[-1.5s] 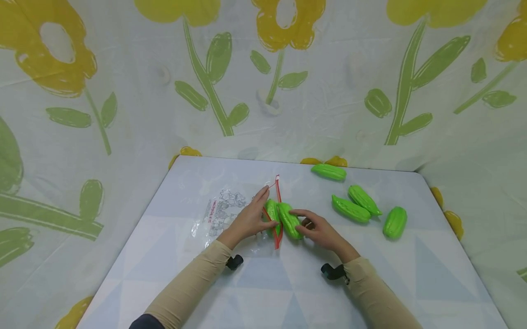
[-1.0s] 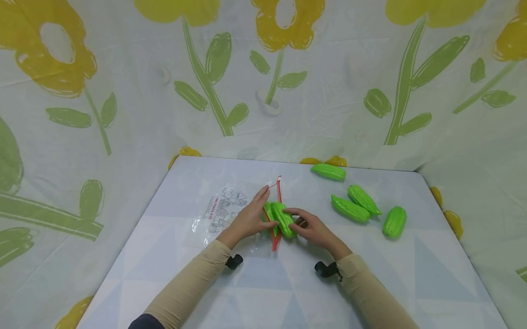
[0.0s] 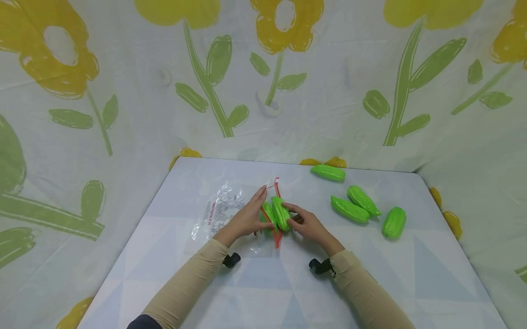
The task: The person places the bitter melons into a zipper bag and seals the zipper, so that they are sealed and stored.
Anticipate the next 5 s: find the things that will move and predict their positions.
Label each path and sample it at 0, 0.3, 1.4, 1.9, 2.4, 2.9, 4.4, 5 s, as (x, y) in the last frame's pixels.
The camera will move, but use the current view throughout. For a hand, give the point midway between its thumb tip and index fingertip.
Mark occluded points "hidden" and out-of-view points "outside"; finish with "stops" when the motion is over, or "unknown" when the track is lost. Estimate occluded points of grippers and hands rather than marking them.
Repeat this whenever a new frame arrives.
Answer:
right hand: (282, 213) (279, 213) (273, 213) (271, 215) (272, 216) (277, 215) (322, 211) (333, 208)

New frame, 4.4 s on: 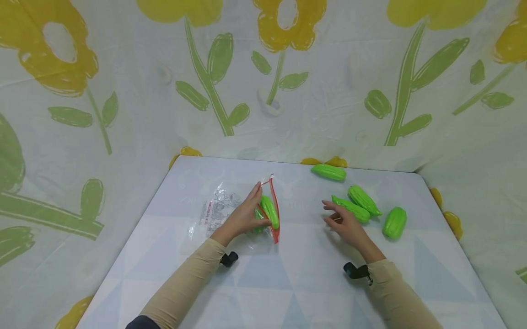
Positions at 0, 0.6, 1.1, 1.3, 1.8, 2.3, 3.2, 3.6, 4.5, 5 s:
green bitter melon: (352, 209) (352, 209) (352, 209) (348, 208) (350, 209) (348, 208) (342, 211) (334, 213) (328, 213) (326, 212)
right hand: (322, 211) (334, 208) (343, 207) (347, 206) (351, 208) (351, 209) (343, 213) (335, 216) (329, 215) (327, 215)

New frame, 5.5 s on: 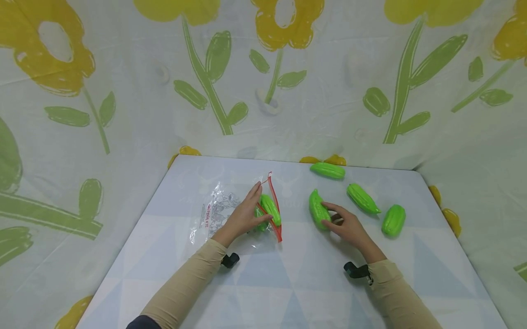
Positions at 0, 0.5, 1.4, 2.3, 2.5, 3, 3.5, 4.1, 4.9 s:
green bitter melon: (259, 218) (259, 218) (259, 218) (259, 218) (254, 215) (241, 207) (240, 207) (237, 208) (236, 208)
green bitter melon: (271, 209) (271, 209) (271, 209) (268, 211) (266, 212) (260, 215) stops
green bitter melon: (319, 210) (310, 210) (292, 211) (283, 212) (281, 212) (277, 213) (275, 210) (273, 209) (271, 208)
right hand: (321, 214) (313, 215) (296, 216) (285, 217) (284, 216) (279, 217) (276, 214) stops

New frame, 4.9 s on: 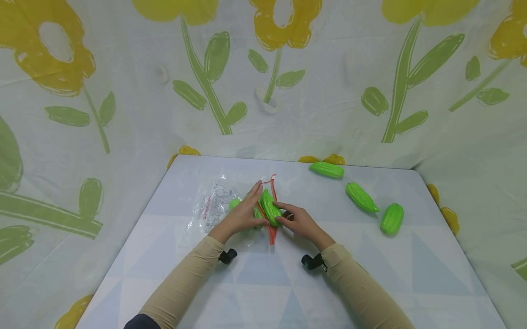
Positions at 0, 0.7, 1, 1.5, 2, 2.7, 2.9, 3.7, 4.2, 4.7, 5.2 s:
green bitter melon: (257, 215) (256, 214) (255, 213) hidden hidden hidden hidden (248, 206) stops
right hand: (272, 211) (269, 213) (268, 214) (269, 216) (277, 213) (296, 209) (303, 209) (326, 208) (340, 205) (353, 202) (360, 198)

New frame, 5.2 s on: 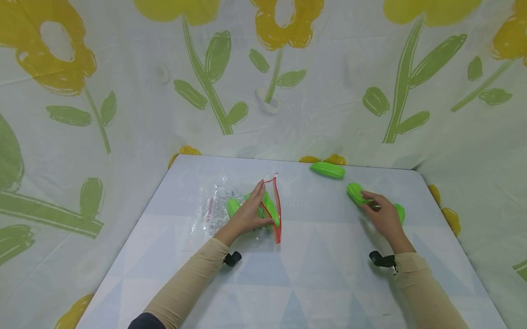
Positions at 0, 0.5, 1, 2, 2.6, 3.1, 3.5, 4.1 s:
clear zipper bag with red zip: (236, 211) (240, 211) (243, 211) (244, 212) (246, 212) (248, 212) (248, 212) hidden
green bitter melon: (234, 208) (237, 208) (240, 208) (242, 208) (243, 208) (244, 208) (245, 209) hidden
green bitter melon: (250, 206) (254, 206) (257, 205) (259, 206) (261, 206) (263, 206) (263, 206) hidden
green bitter melon: (271, 209) (274, 209) (277, 209) (279, 210) (281, 210) (282, 210) (282, 211) hidden
green bitter melon: (361, 196) (361, 197) (361, 198) (355, 203) (350, 207) (343, 210) (336, 212) (325, 212)
right hand: (361, 199) (363, 199) (364, 201) (356, 206) (350, 210) (343, 213) (336, 215) (326, 216)

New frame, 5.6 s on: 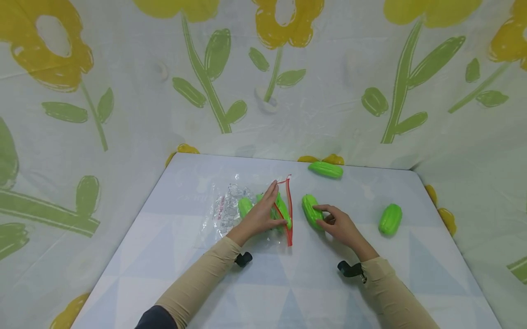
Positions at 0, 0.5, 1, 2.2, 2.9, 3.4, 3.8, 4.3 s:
green bitter melon: (245, 208) (245, 208) (245, 208) (236, 211) (233, 212) stops
green bitter melon: (263, 206) (263, 206) (263, 206) (253, 206) (248, 207) stops
green bitter melon: (282, 210) (282, 210) (282, 210) (273, 213) (269, 212) (264, 210) stops
green bitter melon: (312, 211) (310, 209) (303, 210) (288, 213) (283, 212) (281, 211) stops
right hand: (314, 215) (312, 214) (306, 217) (289, 219) (285, 214) stops

